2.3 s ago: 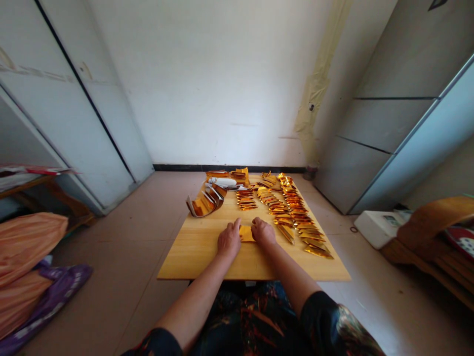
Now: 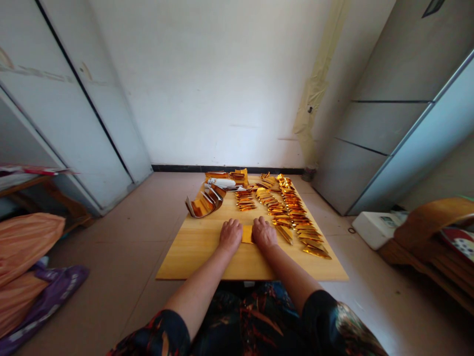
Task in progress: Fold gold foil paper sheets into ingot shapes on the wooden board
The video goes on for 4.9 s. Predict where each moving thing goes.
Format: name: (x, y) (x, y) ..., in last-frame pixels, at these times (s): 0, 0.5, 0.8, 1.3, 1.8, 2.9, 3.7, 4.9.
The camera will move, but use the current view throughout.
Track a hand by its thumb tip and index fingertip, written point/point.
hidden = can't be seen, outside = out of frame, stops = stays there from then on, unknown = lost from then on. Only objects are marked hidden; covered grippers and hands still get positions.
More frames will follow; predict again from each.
left hand: (240, 229)/(242, 231) (240, 234)/(240, 233) (239, 238)/(240, 232) (232, 239)/(240, 231) (232, 239)/(240, 230) (239, 243)/(240, 230) (235, 230)/(236, 232) (236, 228)/(234, 225)
right hand: (256, 228)/(255, 226) (247, 231)/(241, 230) (249, 239)/(245, 241) (236, 240)/(245, 235) (249, 242)/(250, 239) (250, 242)/(248, 241) (253, 230)/(250, 227) (253, 227)/(253, 226)

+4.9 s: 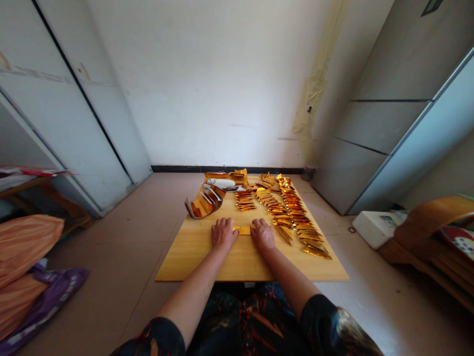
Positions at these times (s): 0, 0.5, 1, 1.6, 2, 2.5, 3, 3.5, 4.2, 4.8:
left hand: (236, 229)/(233, 226) (237, 232)/(241, 233) (236, 232)/(240, 230) (234, 233)/(239, 230) (234, 233)/(239, 229) (228, 232)/(234, 226) (233, 233)/(234, 226) (233, 233)/(234, 225) (233, 233)/(236, 227) (233, 231)/(234, 230)
right hand: (253, 227)/(253, 226) (253, 227)/(251, 230) (241, 231)/(250, 227) (260, 231)/(256, 226) (259, 226)/(254, 219) (248, 232)/(243, 229) (248, 233)/(244, 231) (248, 232)/(244, 229) (248, 233)/(244, 228) (248, 234)/(243, 225)

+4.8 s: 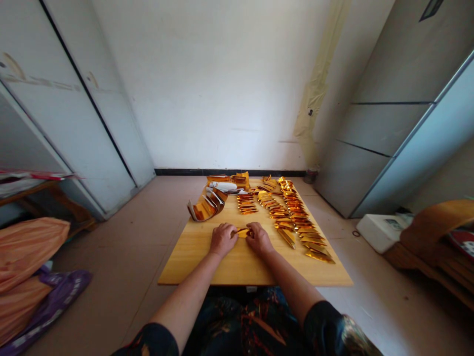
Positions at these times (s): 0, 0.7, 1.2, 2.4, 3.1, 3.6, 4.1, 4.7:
left hand: (235, 234)/(236, 233) (234, 238)/(238, 240) (237, 243)/(241, 242) (237, 238)/(238, 239) (238, 233)/(235, 235) (237, 234)/(235, 235) (244, 236)/(245, 240) (235, 244)/(243, 242)
right hand: (250, 237)/(244, 228) (247, 233)/(248, 236) (257, 240)/(254, 241) (257, 235)/(256, 238) (259, 233)/(258, 236) (258, 234)/(258, 232) (254, 233)/(251, 234) (246, 238)/(250, 233)

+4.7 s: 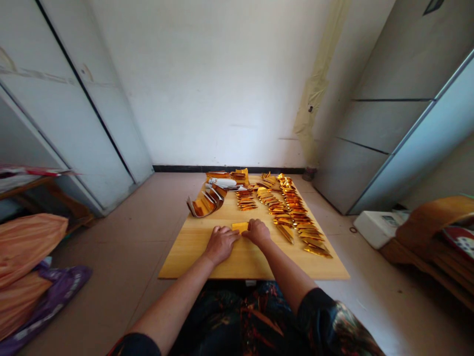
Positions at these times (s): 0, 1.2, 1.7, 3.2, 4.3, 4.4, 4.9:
left hand: (234, 240)/(243, 237) (235, 240)/(243, 238) (232, 241)/(240, 237) (237, 238)/(240, 240) (233, 236)/(234, 237) (232, 235)/(232, 233) (225, 240)/(235, 237)
right hand: (245, 233)/(249, 229) (248, 227)/(245, 226) (248, 233)/(245, 229) (254, 227)/(253, 227) (253, 232)/(251, 231) (253, 232)/(251, 231) (250, 239)/(249, 241)

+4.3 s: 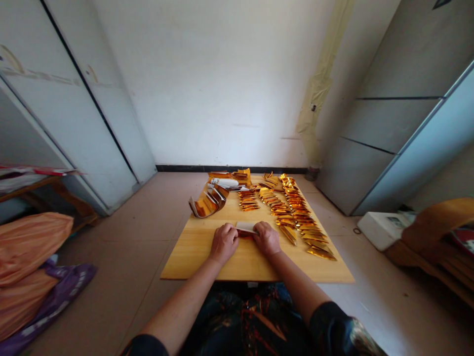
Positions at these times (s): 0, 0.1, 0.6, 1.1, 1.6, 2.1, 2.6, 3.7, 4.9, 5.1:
gold foil paper sheet: (246, 228) (245, 229) (244, 233) (242, 242) (243, 233) (245, 228) (244, 228) (245, 233) stops
left hand: (235, 237)/(237, 238) (234, 235)/(234, 234) (228, 241)/(237, 238) (223, 250)/(237, 245) (232, 239)/(238, 232) (236, 235)/(238, 230) (229, 233)/(236, 231) (239, 237)/(236, 237) stops
right hand: (255, 233)/(254, 232) (255, 233)/(254, 232) (253, 240)/(251, 243) (258, 257)/(251, 254) (259, 243)/(253, 233) (257, 233)/(254, 227) (257, 233)/(252, 233) (254, 235)/(254, 238) (253, 226)/(249, 222) (250, 228)/(247, 227)

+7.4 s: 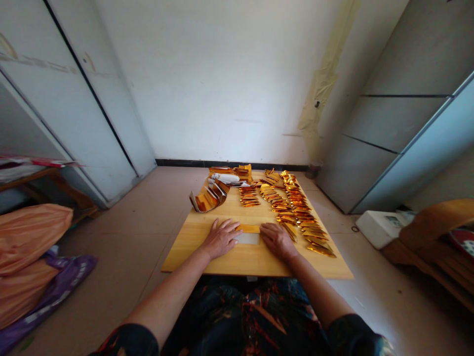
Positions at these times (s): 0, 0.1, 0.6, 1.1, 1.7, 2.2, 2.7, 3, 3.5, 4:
left hand: (235, 241)/(244, 233) (235, 241)/(244, 232) (236, 241)/(244, 232) (235, 242)/(244, 232) (235, 241)/(243, 232) (235, 241)/(243, 233) (235, 238)/(244, 234) (242, 245)/(249, 234) stops
right hand: (264, 235)/(259, 229) (270, 230)/(264, 225) (257, 218)/(253, 216) (251, 226)/(248, 226) (250, 230)/(252, 226) (264, 226)/(260, 222) unknown

